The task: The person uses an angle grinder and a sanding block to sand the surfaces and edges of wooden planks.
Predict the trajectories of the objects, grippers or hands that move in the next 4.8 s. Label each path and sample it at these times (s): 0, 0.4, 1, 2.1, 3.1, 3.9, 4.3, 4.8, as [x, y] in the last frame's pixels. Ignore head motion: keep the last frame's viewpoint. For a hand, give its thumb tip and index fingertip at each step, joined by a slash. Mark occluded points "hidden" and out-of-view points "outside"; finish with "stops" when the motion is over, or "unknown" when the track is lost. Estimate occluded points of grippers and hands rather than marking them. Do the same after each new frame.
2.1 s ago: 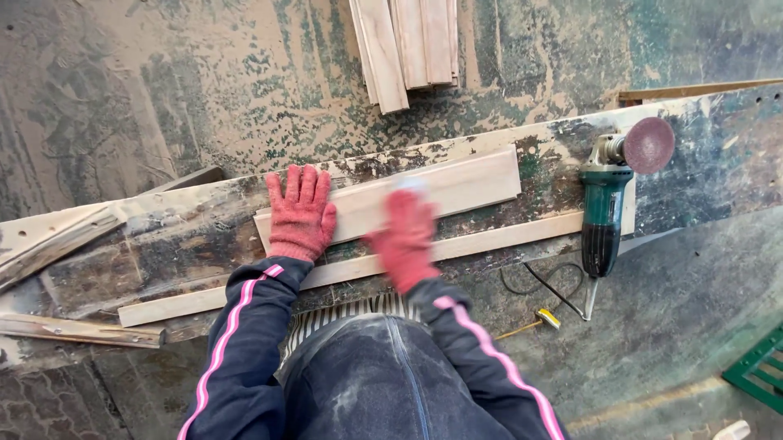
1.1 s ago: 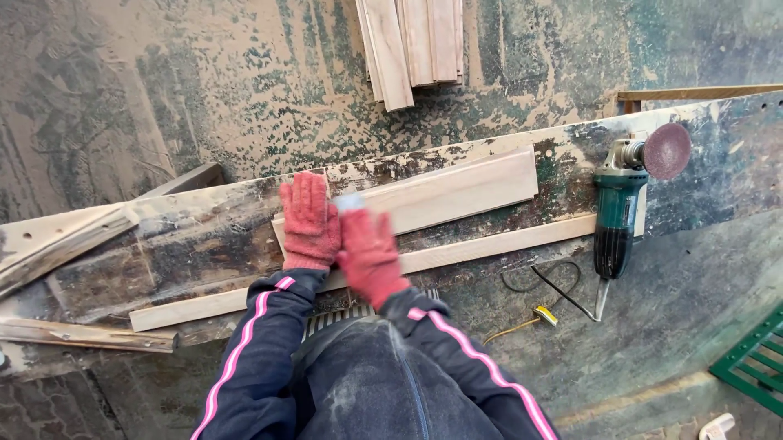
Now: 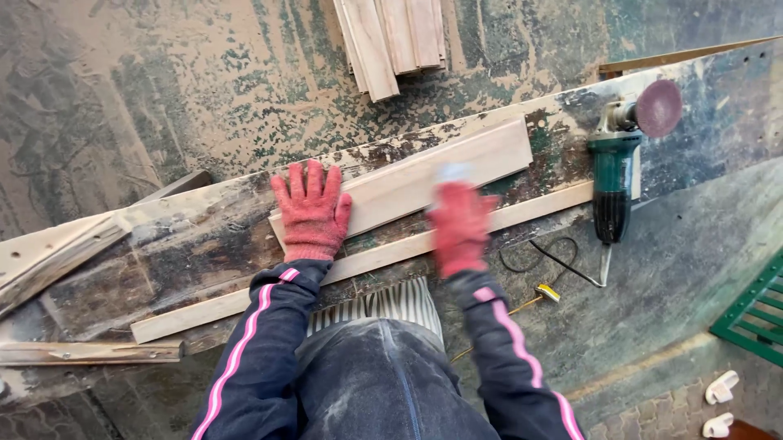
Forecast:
folded white sandpaper: [453, 177] [446, 182] [464, 181] [496, 179] [449, 211] [493, 188] [504, 202] [504, 172]
left hand: [348, 196]/[335, 168] [348, 199]/[335, 172] [347, 202]/[335, 177] [348, 200]/[335, 175] [368, 214]/[350, 178] stops
right hand: [426, 210]/[434, 185] [432, 209]/[437, 187] [458, 207]/[465, 196] [461, 206]/[488, 169] [434, 212]/[443, 199] [455, 199]/[467, 190] [485, 209]/[484, 209] [465, 181]/[472, 175]

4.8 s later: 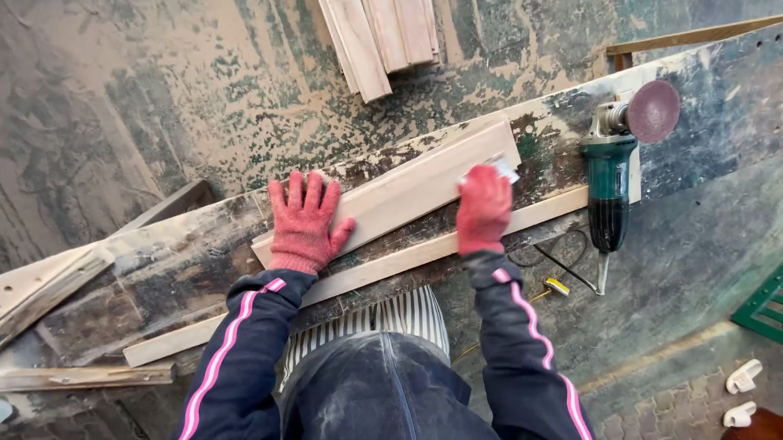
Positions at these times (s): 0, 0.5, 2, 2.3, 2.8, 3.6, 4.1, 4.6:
pale wooden plank: [387, 199] [386, 200] [384, 206] [382, 207] [384, 207] [380, 207] [380, 205] [384, 217]
folded white sandpaper: [493, 172] [459, 190] [500, 178] [453, 203] [515, 181] [407, 176] [438, 157] hidden
left hand: [356, 223]/[335, 188] [355, 223]/[336, 188] [354, 224]/[337, 188] [352, 225]/[335, 190] [352, 225]/[336, 190] [341, 218]/[332, 187] [341, 221]/[332, 188] [346, 222]/[339, 191]
right hand: [455, 183]/[461, 177] [437, 204]/[446, 201] [459, 198]/[462, 195] [427, 215]/[433, 213] [483, 188]/[491, 185] [393, 197]/[393, 195] [395, 185]/[403, 164] [430, 180]/[457, 150]

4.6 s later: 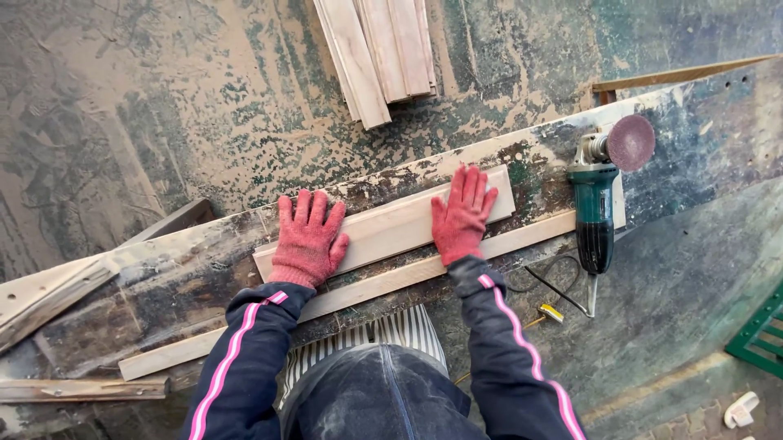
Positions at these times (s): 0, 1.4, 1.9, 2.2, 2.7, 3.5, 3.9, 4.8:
folded white sandpaper: hidden hidden hidden [468, 187] [423, 226] [466, 200] [488, 187] [508, 193]
left hand: [347, 234]/[340, 203] [344, 228]/[338, 195] [347, 223]/[341, 191] [348, 224]/[342, 191] [351, 226]/[346, 193] [350, 225]/[344, 192] [350, 226]/[344, 194] [341, 236]/[324, 202]
right hand: [429, 195]/[456, 165] [444, 208]/[461, 182] [383, 222]/[396, 190] [445, 191]/[482, 166] [415, 228]/[432, 203] [443, 209]/[460, 188] [466, 200]/[477, 184] [486, 202]/[506, 186]

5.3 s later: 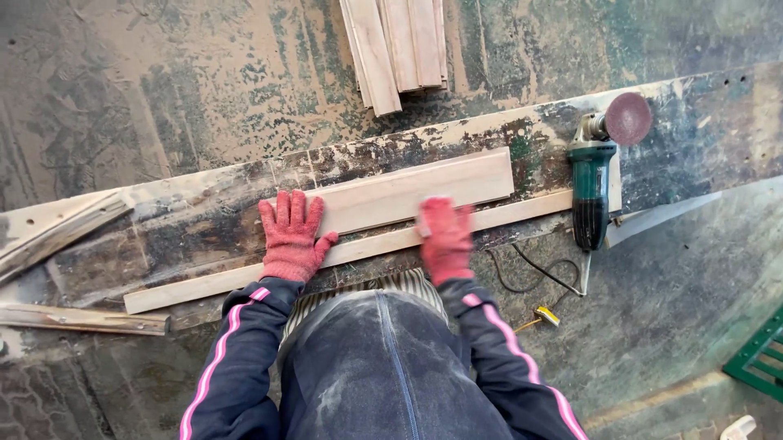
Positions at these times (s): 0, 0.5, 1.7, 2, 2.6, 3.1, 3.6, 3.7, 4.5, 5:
pale wooden plank: [387, 200] [381, 197] [388, 198] [387, 195] [360, 193] [363, 187] [356, 200] [345, 209] [340, 208] [335, 214]
folded white sandpaper: [428, 220] [484, 195] [373, 207] [341, 210] [349, 192] [335, 197] [353, 202] [406, 190] [307, 221] [359, 213]
left hand: [337, 241]/[317, 206] [332, 242]/[313, 206] [309, 246]/[278, 190] [308, 242]/[278, 187] [299, 240]/[268, 184] [298, 235]/[266, 185] [290, 246]/[262, 195] [282, 258]/[258, 204] [278, 255]/[258, 207] [276, 261]/[255, 208]
right hand: [421, 223]/[426, 198] [465, 205]/[480, 185] [415, 197]/[428, 173] [350, 226]/[324, 204] [360, 202]/[332, 198] [343, 207]/[318, 202] [353, 212]/[338, 191] [392, 201]/[391, 182] [310, 231]/[304, 205] [332, 215]/[354, 204]

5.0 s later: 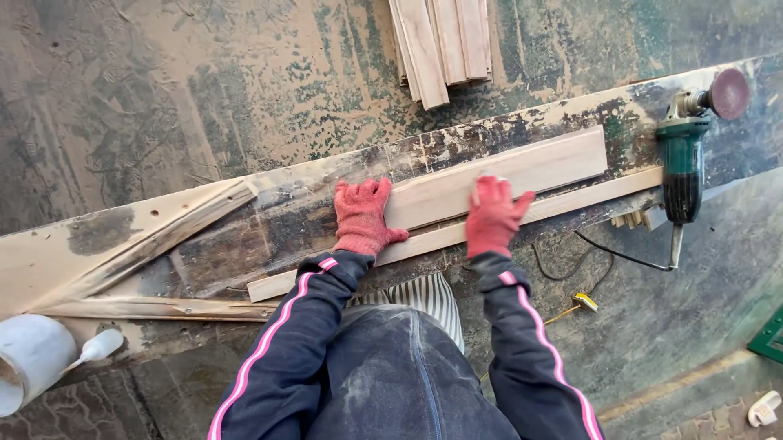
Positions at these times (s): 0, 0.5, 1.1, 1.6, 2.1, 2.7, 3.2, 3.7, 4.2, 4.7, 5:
folded white sandpaper: [485, 191] hidden hidden [491, 213] [505, 201] [411, 209] [415, 205] [471, 205] [510, 204] [543, 202] [621, 184]
left hand: [406, 237]/[387, 181] [405, 239]/[387, 181] [407, 236]/[388, 180] [401, 240]/[385, 181] [402, 240]/[384, 179] [400, 230]/[385, 179] [395, 231]/[384, 182] [384, 238]/[378, 187] [368, 226]/[390, 183] [380, 244]/[394, 178] [381, 246]/[393, 179]
right hand: [458, 192]/[476, 182] [442, 207]/[451, 189] [452, 195]/[441, 182] [465, 216]/[474, 206] [483, 207]/[494, 190] [403, 214]/[403, 193] [403, 213]/[406, 190] [430, 210]/[441, 185] [500, 202]/[504, 178] [488, 221]/[492, 201] [547, 202]/[558, 183]

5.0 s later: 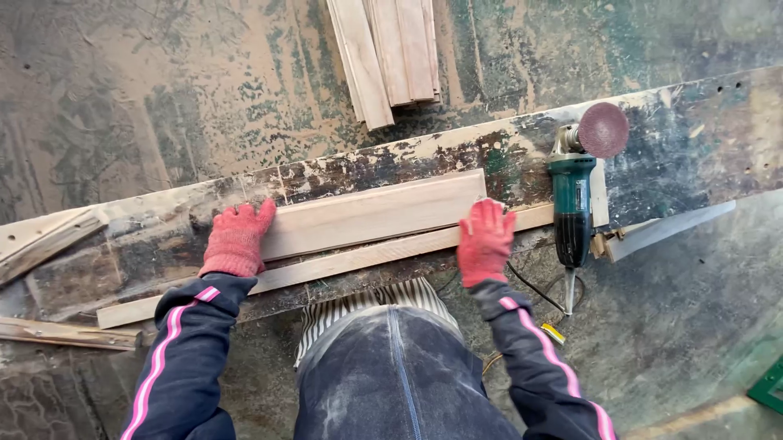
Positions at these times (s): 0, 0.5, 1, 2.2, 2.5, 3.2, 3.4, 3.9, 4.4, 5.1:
pale wooden plank: [362, 216] [354, 218] [358, 215] [367, 224] [472, 323] [473, 383] [484, 400] [569, 305] [585, 214] [550, 216]
folded white sandpaper: [486, 209] [439, 218] [386, 229] [496, 292] [496, 292] [496, 292] [496, 292] [496, 292] hidden hidden
left hand: [257, 270]/[267, 206] [252, 275]/[262, 209] [251, 274]/[259, 210] [263, 351]/[265, 336] [385, 416]/[377, 393] [485, 382]/[477, 358] [529, 347]/[526, 310] [559, 244]/[556, 200] [565, 238]/[574, 211] [556, 242]/[567, 212]
right hand: [457, 223]/[469, 203] [431, 211]/[443, 189] [387, 244]/[385, 219] [399, 351]/[411, 334] [403, 428]/[399, 392] [467, 413]/[464, 410] [481, 421]/[479, 417] [547, 350]/[551, 346] [567, 258]/[566, 254] [572, 246]/[562, 241]

